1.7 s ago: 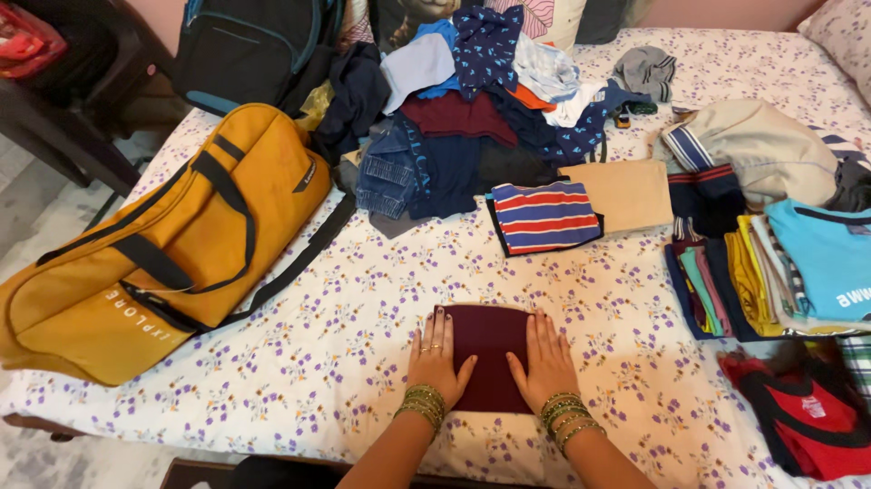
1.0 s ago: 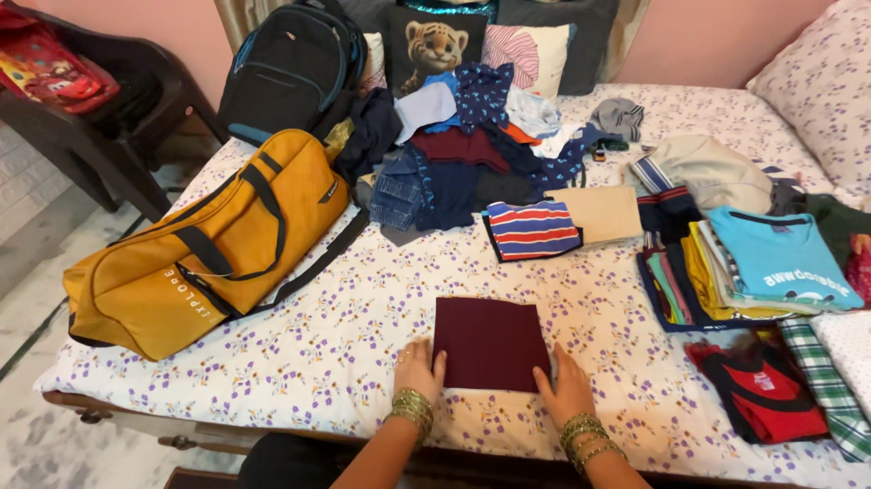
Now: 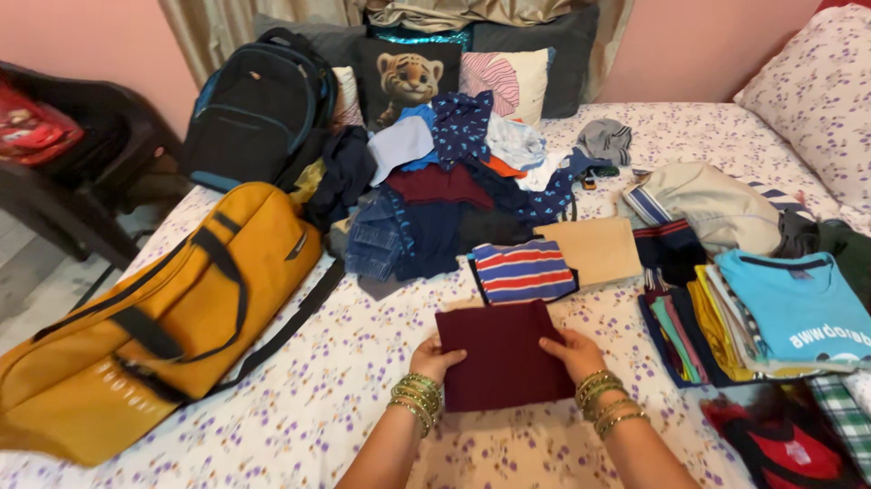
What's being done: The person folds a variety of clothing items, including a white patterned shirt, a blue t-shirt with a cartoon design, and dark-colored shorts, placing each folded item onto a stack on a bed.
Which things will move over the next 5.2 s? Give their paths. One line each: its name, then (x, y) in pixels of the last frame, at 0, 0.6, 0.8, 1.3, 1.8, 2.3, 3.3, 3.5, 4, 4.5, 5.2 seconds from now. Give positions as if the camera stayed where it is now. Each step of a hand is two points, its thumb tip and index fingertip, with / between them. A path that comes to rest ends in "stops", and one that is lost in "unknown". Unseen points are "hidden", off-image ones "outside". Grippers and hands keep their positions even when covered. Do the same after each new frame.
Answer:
folded maroon garment: (502, 356) (522, 267) stops
maroon shorts with blue stripe: (438, 185) (438, 185) (438, 185) (438, 185) (438, 185) (435, 189) (452, 304) (448, 336) (517, 404) (559, 476) (527, 418)
left hand: (464, 352)/(459, 339) (494, 290)/(481, 274) (477, 276)/(473, 269) (429, 218)/(427, 200) (412, 230)/(410, 227) (406, 206)/(404, 204) (460, 370)/(449, 371) (499, 363)/(484, 359) (548, 402)/(544, 384) outside/(566, 427) (476, 382)/(492, 341)
right hand: (544, 342)/(542, 333) (556, 256)/(568, 234) (504, 263)/(516, 232) (486, 274)/(500, 244) (487, 287)/(504, 254) (487, 288)/(505, 255) (505, 367)/(507, 363) (507, 341)/(502, 341) (542, 331)/(537, 309) (606, 379)/(588, 365) (583, 364)/(583, 340)

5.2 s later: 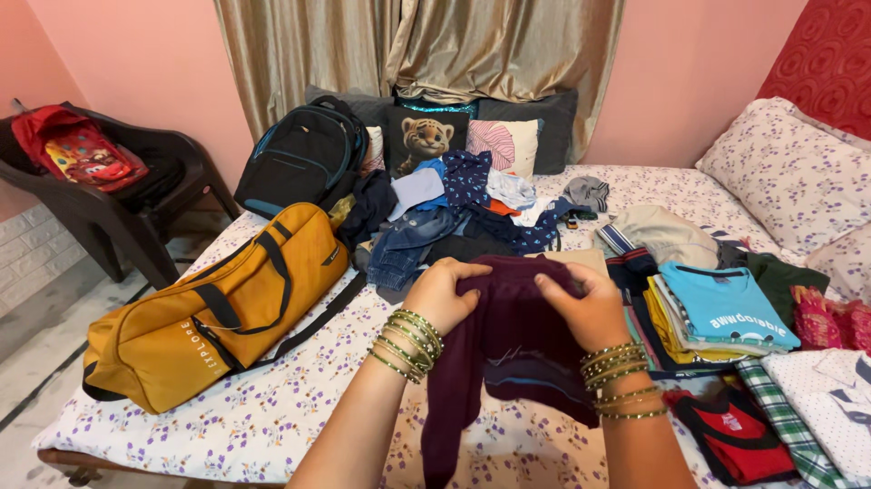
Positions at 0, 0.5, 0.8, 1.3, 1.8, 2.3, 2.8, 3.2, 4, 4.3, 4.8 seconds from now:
maroon shorts with blue stripe: (509, 336) (489, 323) (487, 327) (489, 323) (481, 360) (514, 315) (499, 321) (491, 320) (492, 382) (487, 389) (485, 390)
left hand: (476, 299)/(486, 276) (482, 278)/(464, 237) (488, 269)/(482, 239) (483, 273)/(469, 227) (493, 298)/(456, 227) (489, 356)/(477, 334) (421, 321)/(416, 315) (401, 342)/(410, 337) (432, 374)/(432, 372) (420, 342)/(411, 336) (424, 339)/(416, 344)
right hand: (542, 283)/(542, 272) (493, 297)/(507, 280) (491, 298)/(505, 273) (497, 289)/(489, 259) (494, 312)/(486, 277) (522, 272)/(529, 231) (567, 279)/(576, 264) (572, 338)/(578, 323) (569, 383)/(576, 380) (563, 361)/(579, 375) (577, 369)/(581, 373)

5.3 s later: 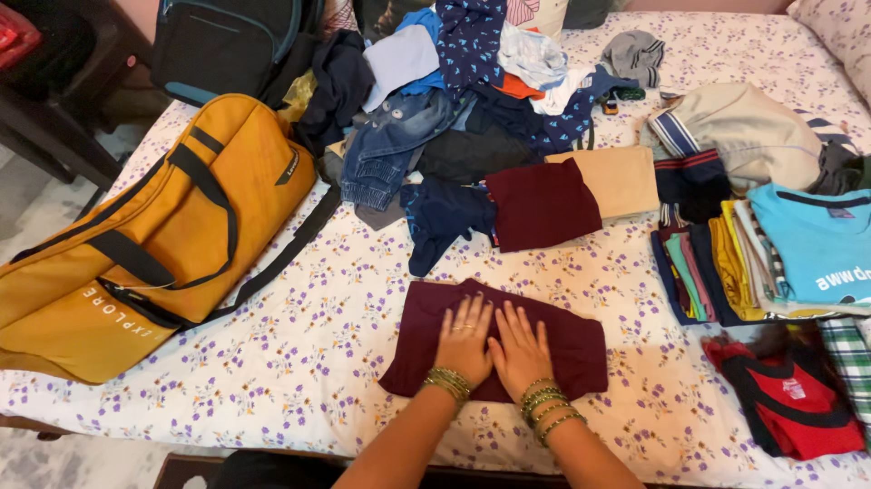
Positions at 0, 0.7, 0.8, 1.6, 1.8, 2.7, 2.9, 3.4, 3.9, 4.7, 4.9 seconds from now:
maroon shorts with blue stripe: (494, 341) (493, 345) (492, 345) (478, 331) (479, 326) (480, 342) (481, 349) (482, 344) (475, 343) stops
left hand: (490, 334)/(489, 299) (515, 413)/(503, 386) (512, 425)/(508, 402) (405, 345)/(412, 331) (399, 318)/(407, 310) (432, 389)/(418, 378) (427, 389)/(413, 385) (433, 321)/(418, 318) (429, 322)/(408, 307) (468, 349)/(441, 304) (464, 360)/(426, 314)
right hand: (489, 338)/(499, 306) (527, 314)/(532, 291) (519, 307)/(524, 286) (544, 282)/(540, 285) (555, 286)/(552, 281) (549, 373)/(541, 365) (550, 369)/(553, 370) (519, 319)/(530, 319) (510, 315)/(523, 290) (474, 340)/(485, 299) (486, 354)/(505, 311)

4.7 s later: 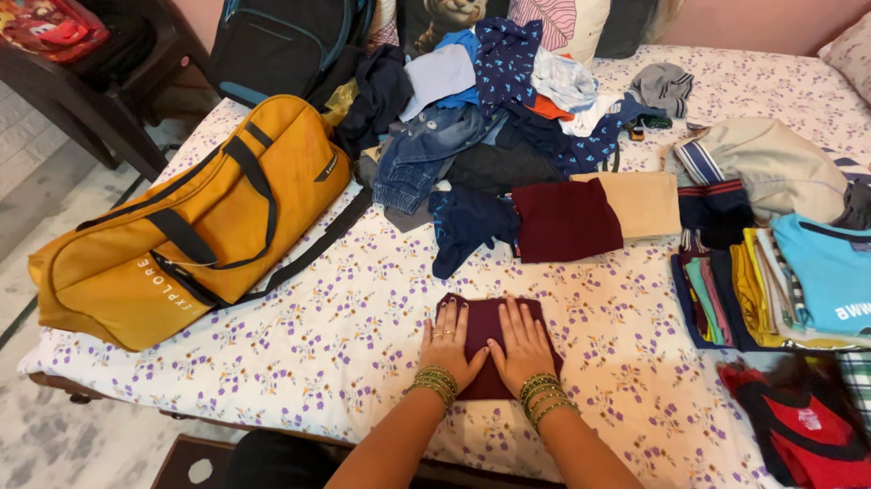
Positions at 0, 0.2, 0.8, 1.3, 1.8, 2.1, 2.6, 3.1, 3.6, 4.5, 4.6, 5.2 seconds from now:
maroon shorts with blue stripe: (490, 345) (490, 345) (497, 348) (497, 344) (521, 323) (546, 314) (607, 217) (566, 217) (564, 208) (552, 209) (551, 210) (548, 196)
navy shorts with blue lettering: (470, 224) (470, 224) (470, 224) (470, 224) (470, 224) (470, 224) (470, 224) (470, 224) (452, 217) stops
left hand: (484, 350)/(462, 304) (480, 360)/(446, 313) (459, 344)/(433, 330) (460, 338)/(455, 330) (489, 317)/(481, 305) (512, 318)/(494, 300) (478, 280)/(465, 270) (499, 274)/(495, 259) (470, 248)/(449, 231) (465, 249)/(437, 239) stops
right hand: (491, 341)/(504, 302) (501, 356)/(523, 316) (540, 355)/(560, 353) (534, 355)/(538, 352) (559, 325)/(537, 319) (563, 317)/(562, 302) (599, 226)/(599, 214) (567, 247)/(567, 244) (574, 211)/(571, 223) (556, 228)/(560, 224) (557, 231)/(562, 226) (518, 193)/(539, 168)

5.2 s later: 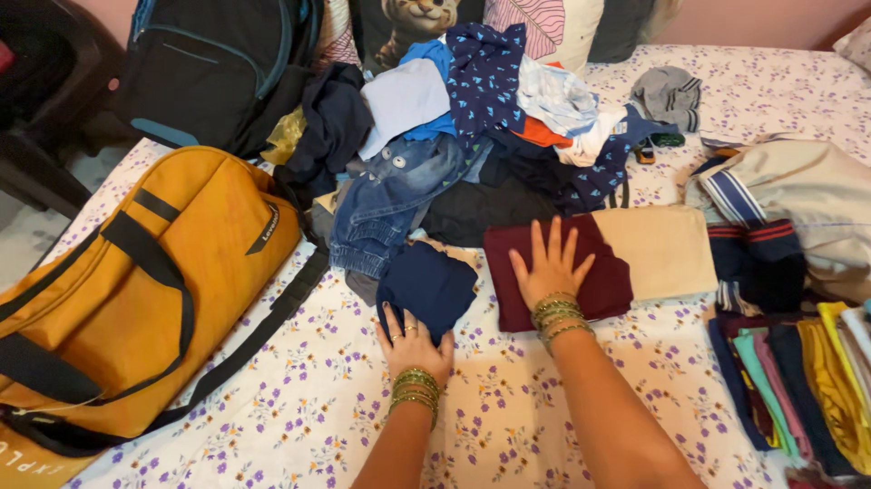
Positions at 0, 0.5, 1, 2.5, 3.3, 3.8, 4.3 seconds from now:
navy shorts with blue lettering: (426, 288) (424, 294) (520, 358) outside outside outside outside
left hand: (447, 332)/(412, 318) (439, 337)/(417, 309) (343, 325)/(355, 325) outside/(395, 472) outside outside outside
right hand: (512, 254)/(537, 220) (471, 314)/(453, 283) (545, 264)/(564, 257) outside outside outside outside

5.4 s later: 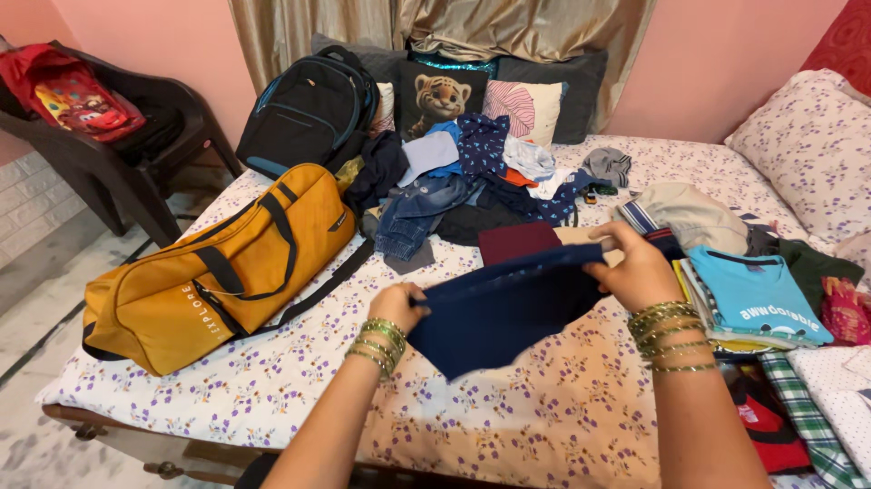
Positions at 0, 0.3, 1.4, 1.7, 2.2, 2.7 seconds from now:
navy shorts with blue lettering: (501, 308) (494, 273) (490, 353) (490, 353) (490, 353) (494, 364)
left hand: (426, 312)/(419, 299) (406, 277)/(413, 263) (493, 358)/(494, 333) (467, 351)/(461, 323) (454, 356)/(435, 326) (458, 374)/(435, 341)
right hand: (589, 263)/(600, 242) (573, 283)/(574, 264) (501, 355)/(497, 323) (504, 369)/(516, 338) (526, 362)/(532, 339) (557, 354)/(569, 365)

